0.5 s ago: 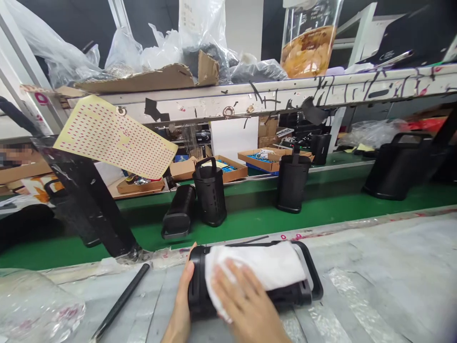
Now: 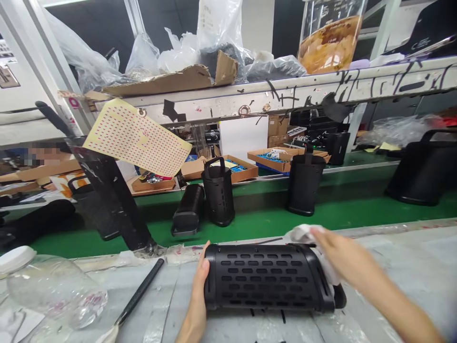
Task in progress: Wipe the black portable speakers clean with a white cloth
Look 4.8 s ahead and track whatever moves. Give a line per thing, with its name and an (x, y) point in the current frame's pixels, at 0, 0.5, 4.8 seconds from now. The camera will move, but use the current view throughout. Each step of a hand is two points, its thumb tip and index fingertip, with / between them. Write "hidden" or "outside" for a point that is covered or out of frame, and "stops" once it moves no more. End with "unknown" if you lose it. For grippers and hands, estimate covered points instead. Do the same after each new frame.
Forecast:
black portable speaker: (266, 278) (277, 269) (286, 329)
white cloth: (314, 250) (348, 260) (395, 318)
left hand: (203, 258)/(208, 245) (199, 272)/(216, 256) (217, 278)/(227, 289)
right hand: (315, 232)/(311, 242) (341, 242)/(342, 255) (397, 303)/(377, 307)

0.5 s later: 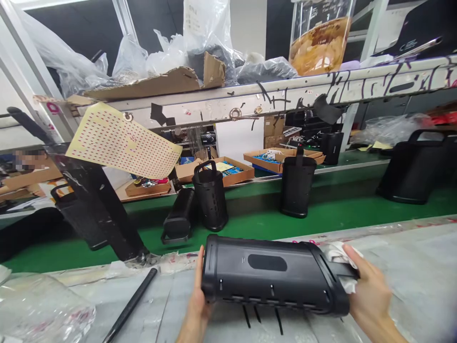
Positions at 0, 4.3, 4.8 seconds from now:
black portable speaker: (271, 276) (282, 341) (285, 301)
white cloth: (343, 264) (392, 323) (348, 277)
left hand: (191, 283)/(210, 264) (209, 289)/(221, 300) (202, 267)/(229, 281)
right hand: (336, 246)/(336, 259) (393, 308)/(374, 312) unknown

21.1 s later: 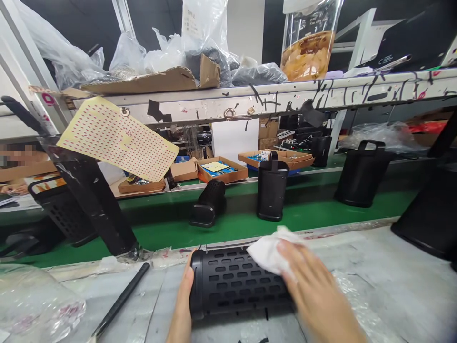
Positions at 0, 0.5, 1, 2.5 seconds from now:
white cloth: (275, 252) (308, 265) (315, 259) (342, 265)
left hand: (188, 263)/(197, 247) (186, 269)/(193, 248) (192, 272)/(194, 250) (184, 268)/(194, 253)
right hand: (287, 267)/(278, 256) (300, 238)/(295, 250) (315, 255)/(318, 271) (341, 239)/(333, 256)

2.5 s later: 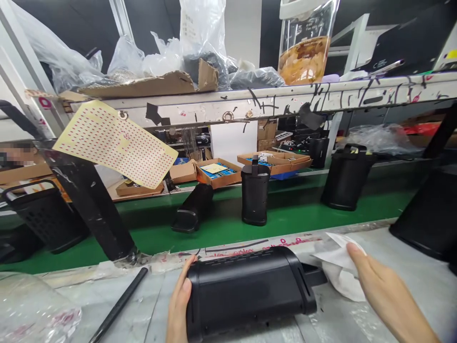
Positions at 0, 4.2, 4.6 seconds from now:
black portable speaker: (250, 291) (238, 248) (253, 234)
white cloth: (343, 267) (305, 243) (283, 204)
left hand: (184, 272)/(193, 256) (204, 268)/(220, 231) (250, 261)/(220, 201)
right hand: (341, 241)/(333, 258) (309, 214)/(309, 239) (279, 201)/(258, 207)

